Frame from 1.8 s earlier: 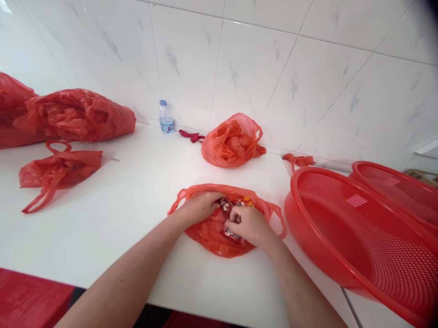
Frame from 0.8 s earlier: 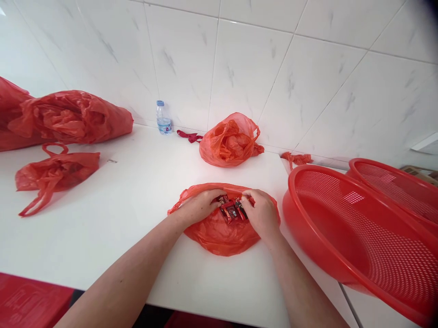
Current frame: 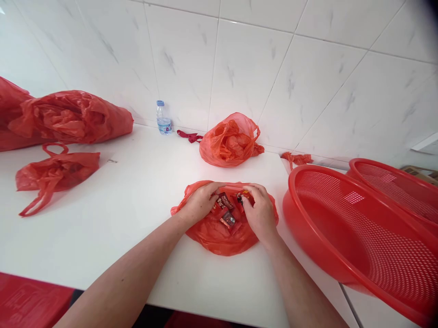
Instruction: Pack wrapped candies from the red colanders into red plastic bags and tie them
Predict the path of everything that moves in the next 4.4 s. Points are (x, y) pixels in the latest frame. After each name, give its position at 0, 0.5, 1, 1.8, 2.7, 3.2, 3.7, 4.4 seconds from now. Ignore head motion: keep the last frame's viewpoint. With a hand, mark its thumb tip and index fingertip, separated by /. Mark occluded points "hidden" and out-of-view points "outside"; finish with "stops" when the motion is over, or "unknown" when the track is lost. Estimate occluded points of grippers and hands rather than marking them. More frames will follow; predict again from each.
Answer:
red plastic bag with candies: (223, 221) (222, 219) (225, 219) (258, 200) (230, 216) (233, 209) (230, 217) (227, 221)
left hand: (215, 195)/(226, 186) (213, 190)/(222, 184) (196, 195)/(197, 178) (185, 84)/(173, 63) (224, 191)/(227, 183) (217, 182)/(221, 182) (218, 183)/(221, 184) (221, 186)/(220, 186)
right hand: (248, 197)/(242, 188) (248, 196)/(241, 194) (263, 203)/(268, 187) (394, 134)/(359, 136) (250, 185)/(244, 179) (258, 181)/(256, 190) (245, 188)/(244, 195) (234, 189)/(225, 186)

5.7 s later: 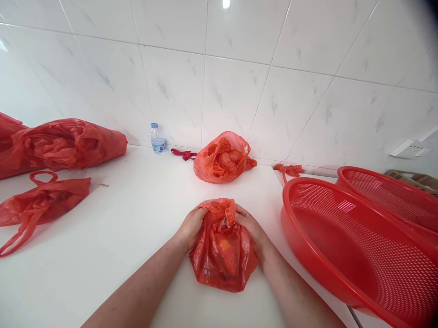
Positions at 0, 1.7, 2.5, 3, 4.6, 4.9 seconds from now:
red plastic bag with candies: (223, 248) (219, 222) (176, 200) (90, 207) stops
empty red plastic bag: hidden hidden hidden hidden (223, 149) (235, 143)
left hand: (214, 210)/(218, 203) (181, 190)/(188, 192) (159, 202)/(164, 189) (162, 196)/(157, 180) (224, 151)/(220, 148) (227, 141)/(227, 142)

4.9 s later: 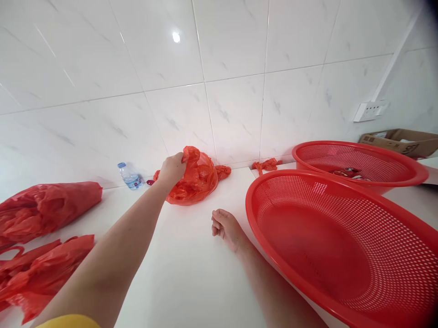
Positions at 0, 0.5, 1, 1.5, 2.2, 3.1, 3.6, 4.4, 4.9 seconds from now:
empty red plastic bag: (192, 162) (206, 224) (182, 240) (179, 242) (187, 239) (171, 230) (173, 236) (187, 224) (195, 221)
left hand: (183, 163)/(185, 164) (190, 232)/(193, 223) (157, 231)/(157, 225) (149, 238)/(163, 229) (173, 243)/(179, 229) (159, 232)/(161, 232) (161, 236)/(162, 230) (156, 236)/(160, 226) (158, 233)/(158, 225)
right hand: (213, 211)/(216, 221) (218, 208)/(211, 216) (207, 223)/(208, 222) (206, 224)/(207, 223) (206, 224)/(207, 223) (211, 223)/(214, 223) (201, 231)/(207, 236) (216, 217)/(217, 214) (225, 206)/(221, 207)

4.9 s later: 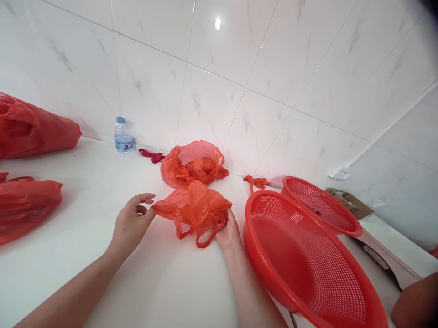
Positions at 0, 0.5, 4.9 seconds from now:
left hand: (155, 208)/(155, 199) (193, 234)/(185, 203) unknown
right hand: (225, 204)/(220, 204) (214, 208)/(205, 207) (257, 305)/(251, 272)

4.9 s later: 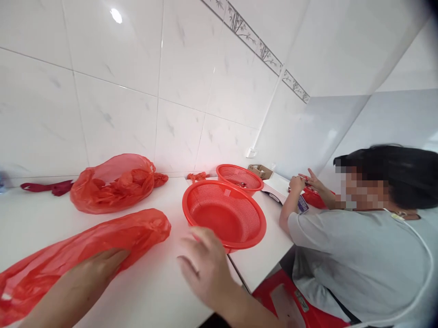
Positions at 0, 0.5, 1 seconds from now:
empty red plastic bag: hidden (101, 252) (120, 249)
large red colander: (223, 215) (238, 225) (253, 230)
right hand: (181, 260)/(176, 244) (254, 261)/(243, 256) (246, 277)/(240, 259)

